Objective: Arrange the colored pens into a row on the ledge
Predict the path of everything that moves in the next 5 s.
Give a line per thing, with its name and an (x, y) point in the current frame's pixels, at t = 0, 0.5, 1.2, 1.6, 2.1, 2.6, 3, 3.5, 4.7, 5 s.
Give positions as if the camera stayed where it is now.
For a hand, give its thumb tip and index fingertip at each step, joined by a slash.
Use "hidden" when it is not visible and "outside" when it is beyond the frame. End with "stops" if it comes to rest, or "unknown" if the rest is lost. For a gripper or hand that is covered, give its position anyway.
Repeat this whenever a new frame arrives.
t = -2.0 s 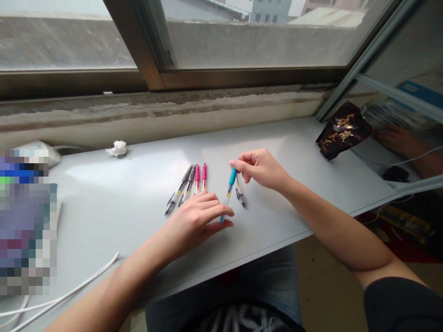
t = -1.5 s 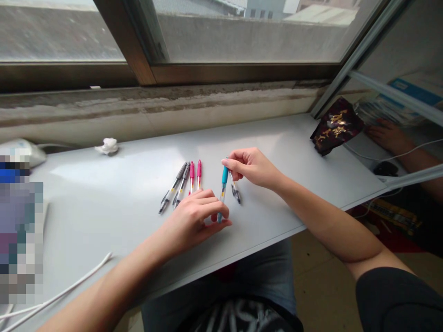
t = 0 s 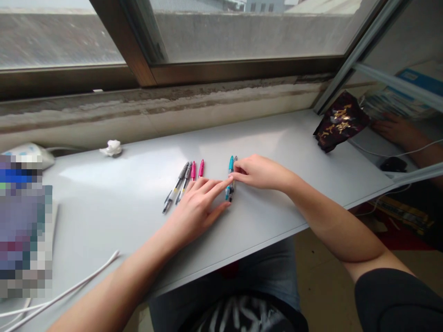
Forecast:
turquoise pen: (230, 177) (221, 179) (221, 179) (221, 179) (223, 175) stops
pink pen: (201, 172) (200, 178) (215, 178) (224, 191) (231, 187) (232, 184) (236, 173) (237, 165) (229, 170) (225, 176)
left hand: (227, 202)/(234, 181) (207, 190)/(193, 193) (212, 190)/(203, 196) (213, 188)/(215, 181) (223, 198)/(228, 193) (222, 196)/(226, 188) (225, 199)/(227, 185) (226, 200)/(226, 185) (229, 200)/(227, 186) (215, 188)/(217, 181)
right hand: (230, 176)/(240, 182) (229, 175)/(229, 171) (226, 177)/(227, 176) (224, 170)/(223, 172) (223, 185)/(235, 186) (225, 181)/(235, 186) (230, 166)/(235, 173) (232, 159)/(238, 164) (223, 173)/(228, 161) (217, 178)/(236, 179)

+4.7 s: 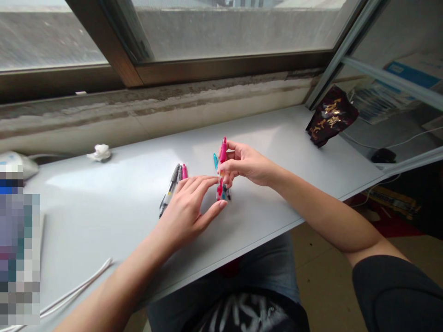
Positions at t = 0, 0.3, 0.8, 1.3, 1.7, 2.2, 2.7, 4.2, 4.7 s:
pink pen: (221, 170) (218, 175) (224, 183) (216, 182) (205, 177) (203, 178) (205, 174) (202, 175) (201, 176)
left hand: (224, 200)/(222, 186) (209, 188)/(211, 181) (216, 195)/(217, 210) (206, 191)/(205, 210) (200, 188)/(200, 200) (200, 186)/(201, 198) (201, 185)/(204, 182) (197, 183)/(200, 181) (195, 182)/(199, 182)
right hand: (216, 173)/(221, 160) (209, 178)/(229, 178) (213, 170)/(247, 180) (221, 194)/(225, 186) (220, 162)/(225, 164) (220, 165)/(224, 156) (228, 138)/(238, 131) (225, 145)/(232, 167) (219, 166)/(239, 176)

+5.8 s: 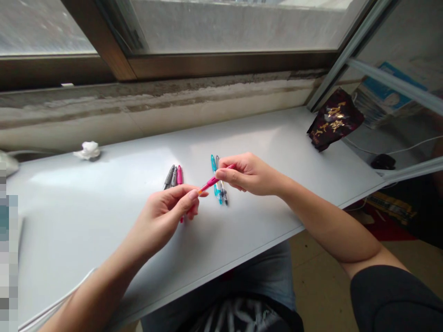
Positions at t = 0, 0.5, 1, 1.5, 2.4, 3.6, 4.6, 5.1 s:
pink pen: (203, 190) (208, 193) (218, 203) (206, 192) (206, 192) (211, 183) stops
pink pen: (181, 180) (181, 180) (181, 180) (181, 180) (181, 180) (181, 180) (186, 187) (214, 194)
left hand: (199, 193)/(201, 208) (213, 212)/(216, 188) (228, 243)/(222, 231) (222, 223)/(213, 215) (220, 222)/(213, 211) (214, 208)/(216, 190) (191, 191)/(182, 198) (207, 202)/(206, 206)
right hand: (210, 179)/(234, 187) (207, 160)/(234, 184) (199, 183)/(225, 189) (211, 164)/(234, 176) (213, 169)/(236, 177) (215, 166)/(232, 174) (211, 174)/(225, 179) (203, 175)/(238, 188)

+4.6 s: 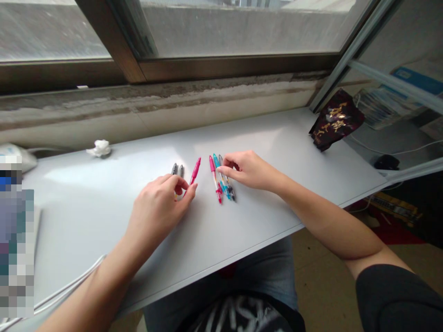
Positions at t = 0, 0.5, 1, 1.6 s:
pink pen: (191, 182) (218, 185) (218, 191) (207, 183)
left hand: (195, 187)/(186, 194) (210, 197)/(209, 201) (208, 197)/(206, 219) (198, 189)/(192, 206)
right hand: (214, 171)/(227, 176) (207, 170)/(240, 184) (218, 202)/(233, 191) (217, 177)/(225, 179)

